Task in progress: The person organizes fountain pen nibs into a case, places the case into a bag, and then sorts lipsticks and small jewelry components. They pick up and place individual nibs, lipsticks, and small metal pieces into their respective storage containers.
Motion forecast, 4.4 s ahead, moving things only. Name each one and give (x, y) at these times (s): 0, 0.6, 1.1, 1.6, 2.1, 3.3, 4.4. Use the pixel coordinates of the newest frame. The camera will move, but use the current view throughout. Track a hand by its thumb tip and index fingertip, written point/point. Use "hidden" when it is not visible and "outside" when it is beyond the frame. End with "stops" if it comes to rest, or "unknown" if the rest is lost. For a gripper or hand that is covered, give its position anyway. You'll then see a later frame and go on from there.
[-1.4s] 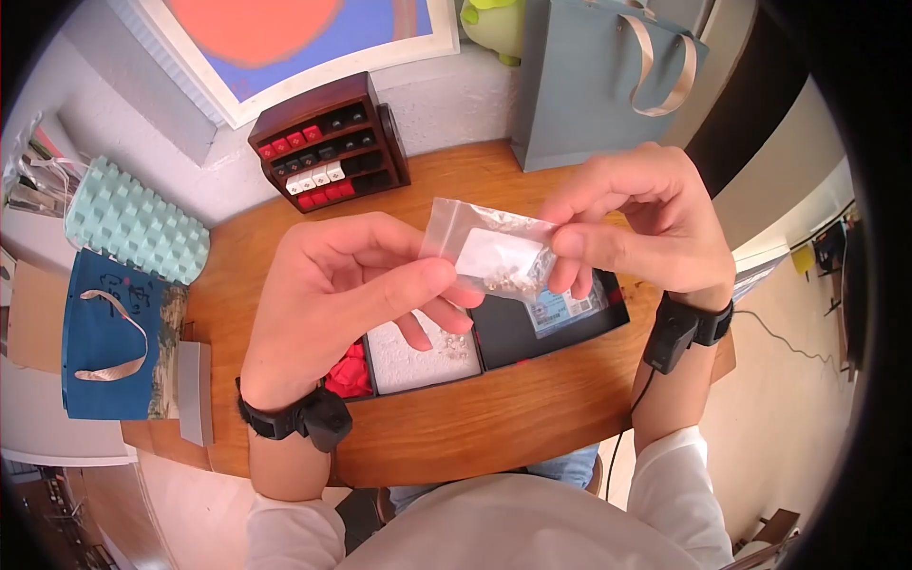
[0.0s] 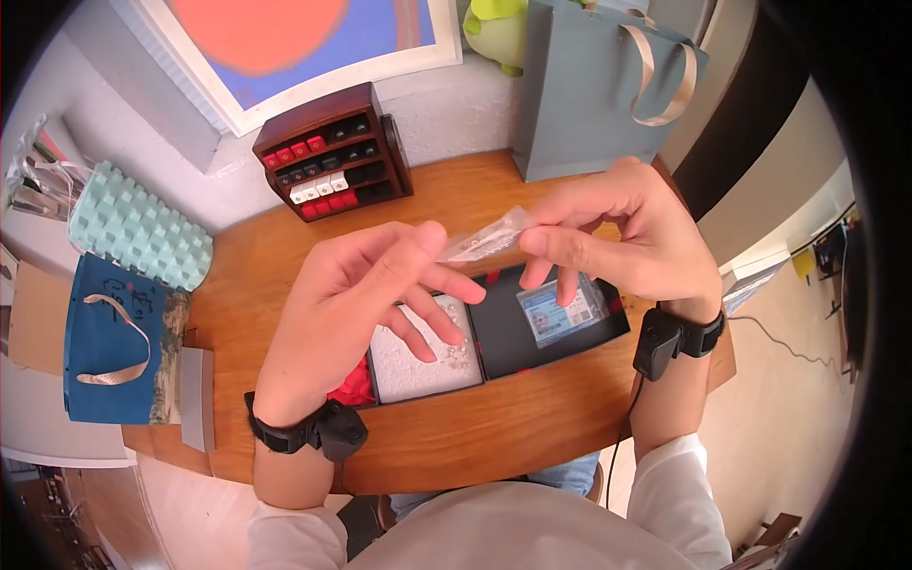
small clear zip bag of jewelry parts: (487, 239) (467, 230) (454, 234) (447, 235) (402, 262) (357, 342) (394, 335)
left hand: (422, 219)/(449, 257) (455, 263)/(452, 203) (456, 270)/(460, 219) (455, 265)/(457, 214) (436, 262)/(436, 212) (373, 325)/(357, 302) (467, 286)/(459, 270)
right hand: (532, 240)/(512, 241) (546, 246)/(495, 202) (571, 250)/(495, 213) (557, 251)/(488, 212) (520, 265)/(462, 233) (415, 342)/(397, 334) (558, 284)/(549, 276)

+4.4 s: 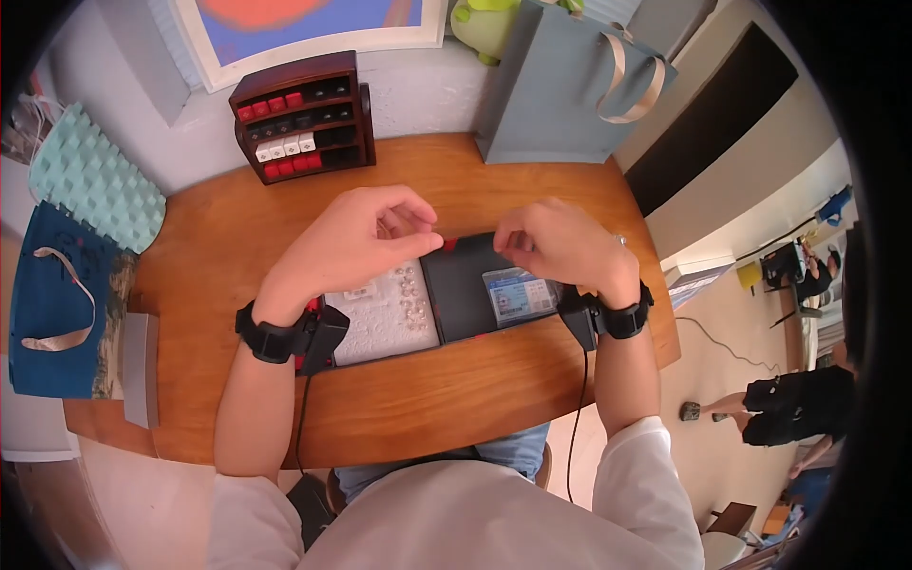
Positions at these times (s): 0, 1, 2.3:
blue certificate card in clear sleeve: (522, 295) (446, 196) (442, 231)
left hand: (434, 242)/(425, 229) (373, 179)/(377, 187) (383, 184)/(399, 198)
right hand: (516, 253)/(507, 245) (500, 174)/(480, 170) (479, 219)/(452, 196)

